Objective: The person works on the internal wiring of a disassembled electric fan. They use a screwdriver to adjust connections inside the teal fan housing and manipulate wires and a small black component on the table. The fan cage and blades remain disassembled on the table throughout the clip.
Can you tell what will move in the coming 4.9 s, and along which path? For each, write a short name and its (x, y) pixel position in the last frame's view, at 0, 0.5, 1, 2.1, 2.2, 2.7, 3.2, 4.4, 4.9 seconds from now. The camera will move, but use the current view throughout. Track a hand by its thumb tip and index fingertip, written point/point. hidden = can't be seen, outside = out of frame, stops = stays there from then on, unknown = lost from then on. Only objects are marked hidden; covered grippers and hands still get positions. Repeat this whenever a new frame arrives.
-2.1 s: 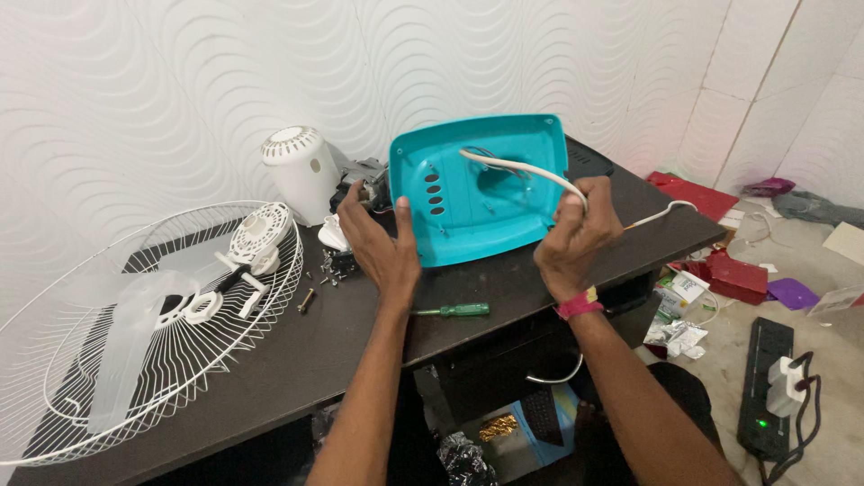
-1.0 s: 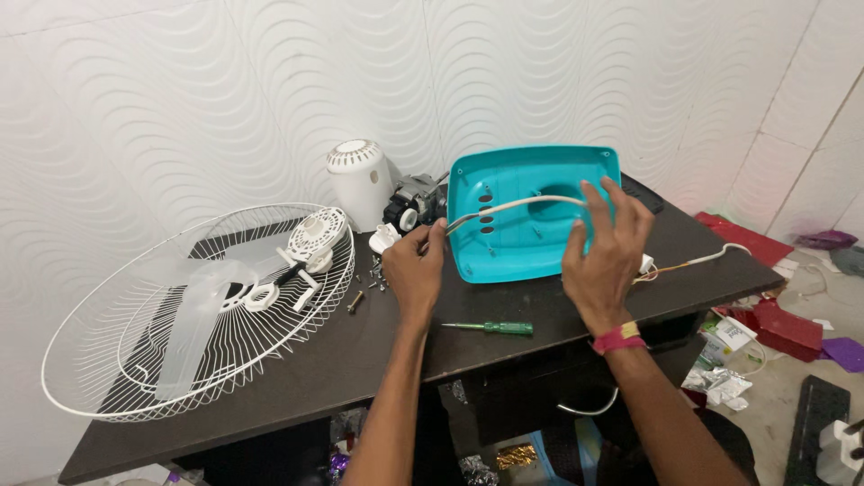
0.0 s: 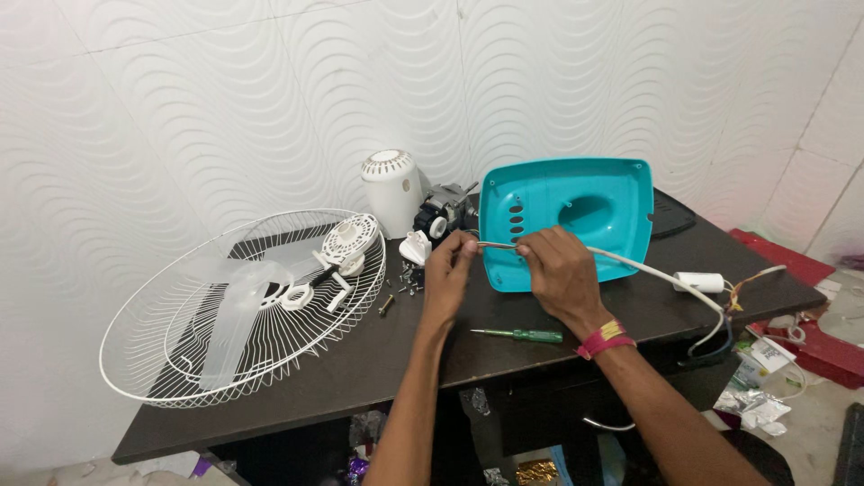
white sleeved wire cable with attached capacitor: (629, 262) (635, 282) stops
left hand: (473, 238)/(478, 254) (469, 253)/(478, 239) (473, 251)/(475, 243) (484, 260)/(480, 235) (488, 260)/(472, 232) (474, 245)/(471, 246) (482, 255)/(475, 238) (487, 252)/(489, 250) (483, 243)/(494, 258)
right hand: (521, 247)/(522, 248) (532, 241)/(533, 249) (500, 270)/(501, 248) (504, 262)/(505, 272) (512, 256)/(509, 261) (501, 264)/(502, 256) (498, 265)/(500, 258) (504, 268)/(503, 264) (510, 257)/(511, 255)

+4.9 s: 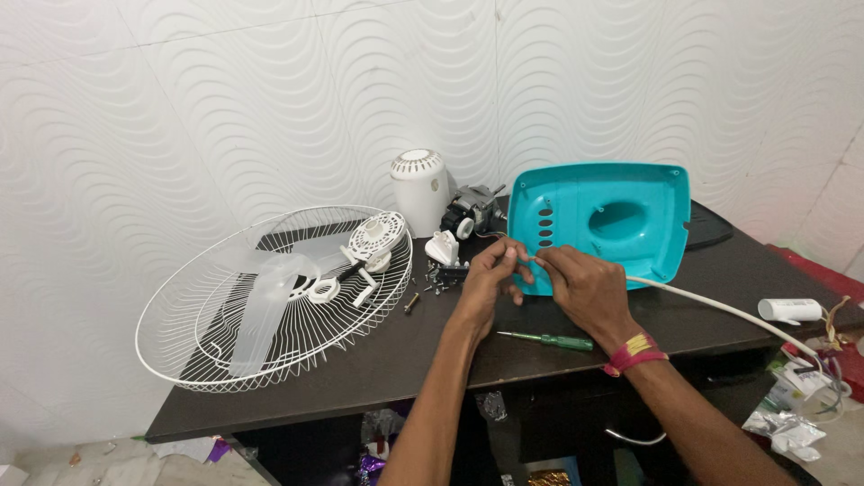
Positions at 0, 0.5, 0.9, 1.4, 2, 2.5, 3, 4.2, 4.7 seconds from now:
white sleeved wire cable with attached capacitor: (675, 290) (678, 288) (675, 289) (685, 298) (686, 299) (686, 301) (681, 295) (683, 304) (686, 304)
left hand: (516, 246)/(526, 262) (495, 242)/(507, 242) (521, 253)/(522, 262) (535, 265)/(538, 258) (520, 250)/(531, 251) (506, 246)/(511, 267) (501, 245)/(511, 272) (521, 260)/(523, 256) (524, 268)/(532, 267)
right hand: (543, 261)/(543, 260) (541, 264)/(542, 254) (540, 267)/(539, 256) (562, 259)/(576, 284) (558, 262)/(567, 283) (539, 270)/(541, 266) (540, 269)/(539, 257) (538, 270)/(534, 278) (538, 280)/(529, 291)

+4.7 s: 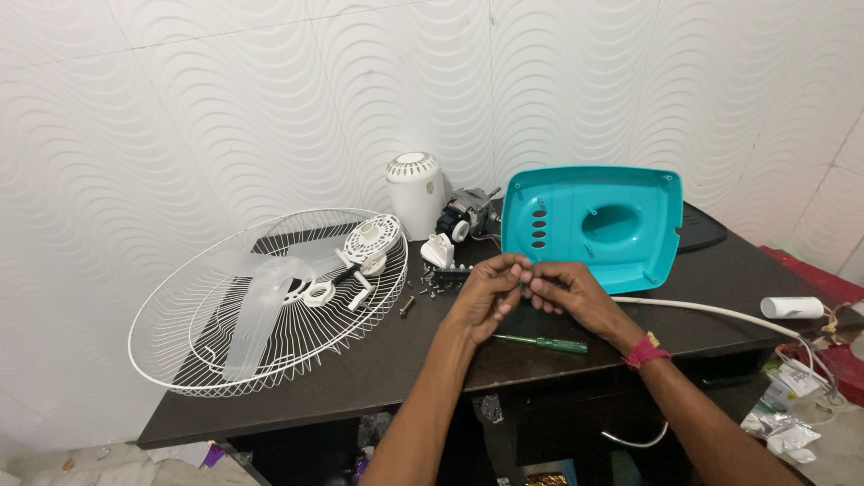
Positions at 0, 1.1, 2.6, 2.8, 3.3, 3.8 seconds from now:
right hand: (533, 281)/(525, 292) (534, 270)/(533, 265) (534, 269)/(532, 266) (534, 268)/(533, 265) (534, 272)/(531, 274) (535, 269)/(535, 266)

